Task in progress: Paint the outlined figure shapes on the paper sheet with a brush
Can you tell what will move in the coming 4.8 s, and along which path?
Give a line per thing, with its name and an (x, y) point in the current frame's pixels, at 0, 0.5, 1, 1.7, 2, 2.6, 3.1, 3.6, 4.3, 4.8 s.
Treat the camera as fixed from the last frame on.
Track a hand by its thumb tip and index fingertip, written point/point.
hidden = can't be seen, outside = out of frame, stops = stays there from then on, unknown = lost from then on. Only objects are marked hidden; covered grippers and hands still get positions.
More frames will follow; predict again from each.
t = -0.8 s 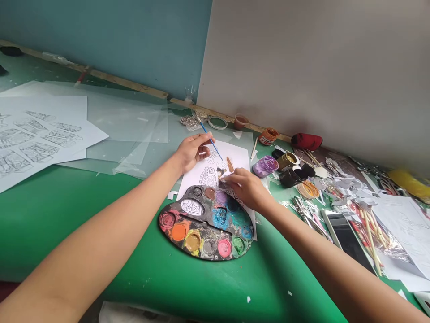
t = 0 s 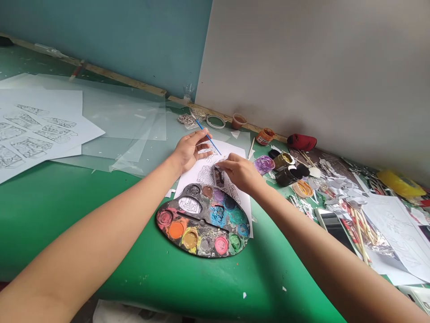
thin blue paintbrush: (206, 134) (206, 134) (205, 134) (207, 134) (203, 132) (205, 134) (261, 167) (367, 164) (258, 226) (246, 229)
paint-stained paper scrap: (218, 164) (226, 166) (227, 170) (249, 191) (275, 213) (348, 198) hidden hidden hidden hidden
left hand: (211, 129)/(205, 136) (210, 128)/(205, 136) (210, 128)/(206, 136) (211, 128)/(206, 135) (208, 128)/(202, 133) (210, 130)/(204, 134) (272, 167)/(259, 173) (210, 112)/(198, 130) (199, 127)/(181, 142) (199, 128)/(183, 142)
right hand: (223, 168)/(213, 170) (229, 169)/(220, 170) (228, 173)/(219, 175) (261, 191)/(260, 191) (288, 214)/(281, 213) (350, 199)/(340, 192) (250, 198)/(257, 188) (365, 171)/(356, 163) (270, 200)/(255, 227) (249, 209)/(237, 238)

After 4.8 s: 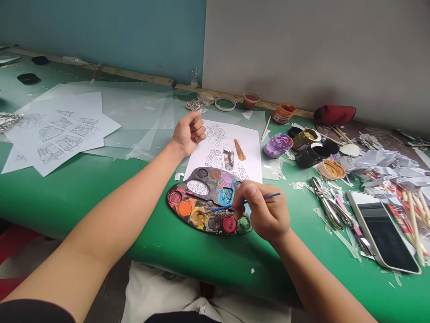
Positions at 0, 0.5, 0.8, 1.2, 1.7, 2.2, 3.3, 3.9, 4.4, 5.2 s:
thin blue paintbrush: (243, 204) (241, 206) (242, 208) (243, 207) (237, 208) (240, 204) (255, 207) (275, 253) (270, 252) (269, 257)
right hand: (244, 184)/(236, 213) (244, 188)/(236, 217) (242, 192)/(239, 220) (240, 186)/(239, 220) (237, 186)/(234, 219) (243, 186)/(234, 211) (272, 185)/(258, 212) (294, 242)/(273, 258) (286, 244)/(264, 258) (276, 250)/(258, 264)

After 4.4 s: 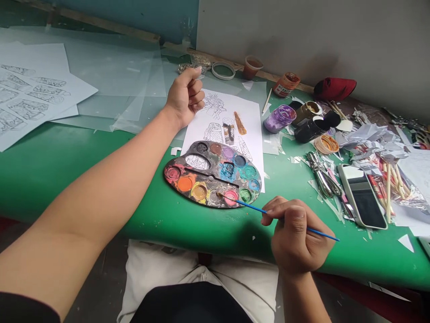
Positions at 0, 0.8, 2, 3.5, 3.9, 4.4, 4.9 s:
thin blue paintbrush: (277, 217) (276, 222) (267, 219) (260, 224) (270, 217) (268, 226) (276, 221)
left hand: (195, 69)/(185, 86) (197, 71)/(185, 86) (201, 70)/(184, 85) (173, 170)/(158, 125) (179, 192)/(167, 142) stops
right hand: (295, 208)/(271, 224) (283, 215)/(265, 230) (273, 212)/(256, 227) (245, 218)/(236, 220) (257, 211)/(248, 216) (257, 217)/(249, 223) (263, 215)/(253, 221)

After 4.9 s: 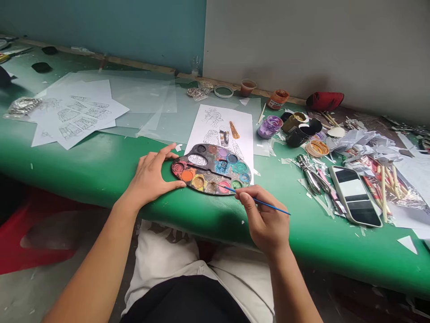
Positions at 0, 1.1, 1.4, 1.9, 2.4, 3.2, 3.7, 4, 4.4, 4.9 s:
thin blue paintbrush: (251, 198) (246, 200) (278, 197) (286, 197) (272, 195) (264, 192) (264, 195) (262, 200) (267, 198) (265, 198)
right hand: (241, 193)/(234, 199) (239, 194)/(234, 201) (272, 190)/(260, 197) (280, 186)/(266, 197) (261, 187)/(251, 198) (257, 186)/(249, 197) (256, 189)/(248, 199) stops

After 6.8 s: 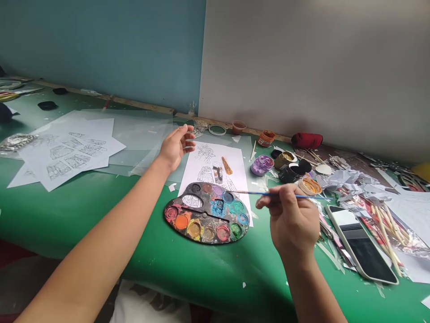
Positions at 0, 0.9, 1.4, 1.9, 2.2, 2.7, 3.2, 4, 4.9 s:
thin blue paintbrush: (270, 194) (248, 167) stops
left hand: (190, 123)/(192, 130) (213, 139)/(213, 147) stops
right hand: (284, 183)/(272, 194) (249, 154)/(247, 167) stops

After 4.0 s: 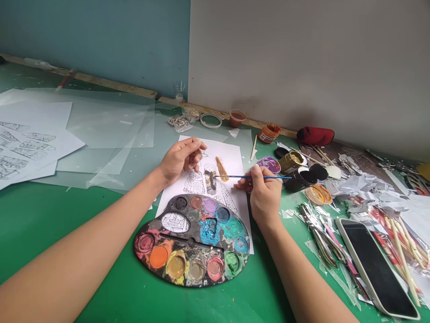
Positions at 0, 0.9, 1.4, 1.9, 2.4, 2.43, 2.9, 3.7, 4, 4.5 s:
thin blue paintbrush: (253, 177) (252, 178) (252, 178) (251, 178) (252, 178) (252, 178) (252, 178) (254, 187) stops
right hand: (253, 163)/(248, 177) (251, 164)/(247, 179) (252, 165)/(247, 179) (249, 165)/(246, 179) (252, 164)/(248, 178) (252, 164)/(247, 179) (253, 164)/(248, 179) (241, 174)/(246, 190) stops

